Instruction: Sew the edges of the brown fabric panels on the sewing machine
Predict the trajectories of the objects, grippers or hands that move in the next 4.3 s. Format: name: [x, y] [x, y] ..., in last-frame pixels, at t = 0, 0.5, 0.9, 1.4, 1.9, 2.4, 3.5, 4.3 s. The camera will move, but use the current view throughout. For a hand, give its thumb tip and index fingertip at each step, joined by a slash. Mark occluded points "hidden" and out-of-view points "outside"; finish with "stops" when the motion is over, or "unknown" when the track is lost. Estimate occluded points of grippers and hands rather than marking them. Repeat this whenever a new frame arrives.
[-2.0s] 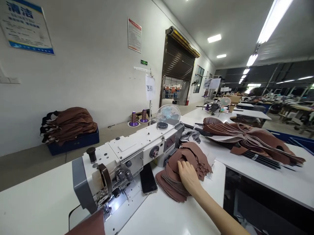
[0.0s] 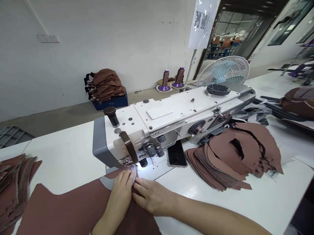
large brown fabric panel: [81, 210] [83, 211] [85, 216] [84, 211] [83, 201] [80, 199] [80, 188] [78, 181]
curved gray-backed fabric strip: [111, 183] [112, 183] [112, 189] [114, 185] [128, 175] [126, 172] [135, 171] [136, 176]
left hand: [128, 183]/[135, 172] [128, 182]/[135, 171] [130, 181]/[135, 172] [130, 178]/[136, 169] [123, 177]/[131, 171] [126, 175]/[132, 169] stops
right hand: [137, 199]/[134, 193] [137, 197]/[134, 192] [139, 197]/[137, 194] [138, 192]/[138, 190] [139, 195]/[137, 189] [138, 193]/[135, 185] [137, 194]/[133, 185] [132, 210]/[128, 197]

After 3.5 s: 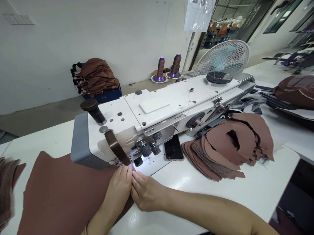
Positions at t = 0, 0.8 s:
large brown fabric panel: [69, 193] [65, 185]
right hand: [133, 192]/[129, 183] [128, 208]/[124, 196]

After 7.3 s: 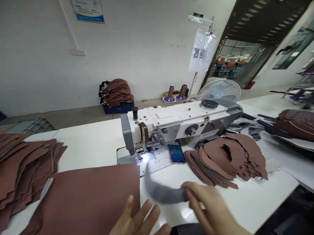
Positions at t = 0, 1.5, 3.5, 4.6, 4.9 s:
large brown fabric panel: [86, 199] [99, 181] [97, 176] [97, 172] [99, 168]
curved gray-backed fabric strip: [47, 187] [63, 178] [61, 178] [67, 168] [70, 163]
curved gray-backed fabric strip: [162, 193] [138, 164] [138, 162] stops
left hand: [149, 226]/[162, 220] [134, 170]/[139, 162] [134, 173]/[140, 168] [131, 164]/[138, 164] [133, 161]/[138, 161]
right hand: [189, 196]/[182, 193] [139, 186]/[135, 183] [141, 182]/[138, 175] [144, 180]/[141, 175] [143, 178]/[140, 173]

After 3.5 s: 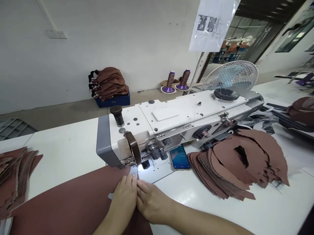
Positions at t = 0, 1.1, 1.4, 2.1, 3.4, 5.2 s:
large brown fabric panel: [74, 204] [74, 198] [76, 193] [77, 186] [71, 179] [74, 168]
curved gray-backed fabric strip: [6, 226] [19, 206] [26, 196] [36, 178] [38, 165] [32, 164]
curved gray-backed fabric strip: [132, 172] [132, 174] [132, 173] [135, 171] [134, 173] [111, 158]
left hand: [128, 187]/[135, 178] [123, 177]/[132, 174] [126, 173]/[133, 171] [131, 178]/[135, 177] [126, 173]/[128, 173] [116, 181]/[125, 173]
right hand: [136, 202]/[132, 192] [139, 200]/[135, 192] [138, 197]/[134, 189] [137, 194]/[133, 184] [132, 203]/[129, 193] [130, 190]/[125, 181]

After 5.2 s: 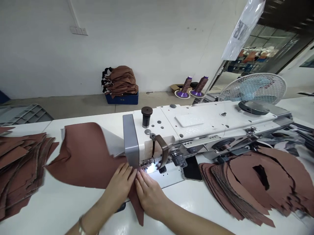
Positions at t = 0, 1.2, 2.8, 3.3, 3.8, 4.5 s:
curved gray-backed fabric strip: hidden hidden [243, 184] [264, 185] [183, 185] [105, 185]
right hand: [139, 190]/[135, 181] [132, 202]/[130, 190] [247, 190]/[243, 192] [284, 199]/[265, 195] outside [134, 202]/[130, 194]

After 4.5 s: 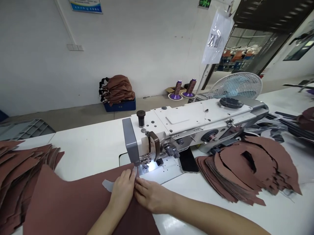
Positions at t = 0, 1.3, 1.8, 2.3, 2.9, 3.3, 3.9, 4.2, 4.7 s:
large brown fabric panel: [81, 204] [100, 205] [104, 206] [103, 199] [102, 193] [100, 191] [101, 188] [100, 185] [98, 178]
curved gray-backed fabric strip: [111, 185] [125, 179] [126, 186] [126, 183] [125, 176] [126, 176] [142, 171] [143, 169] [146, 169]
left hand: [127, 180]/[134, 170] [140, 177]/[146, 170] [141, 181]/[146, 173] [141, 178]/[145, 171] [141, 176]/[145, 171] [145, 175]/[146, 174] [135, 174]/[142, 174] [143, 178]/[146, 180] [141, 175]/[145, 173]
right hand: [138, 198]/[135, 191] [153, 200]/[149, 193] [154, 200]/[151, 194] [152, 194]/[150, 190] [152, 196]/[147, 188] [151, 192]/[146, 182] [152, 198]/[147, 189] [150, 196]/[145, 186] [147, 195]/[144, 186]

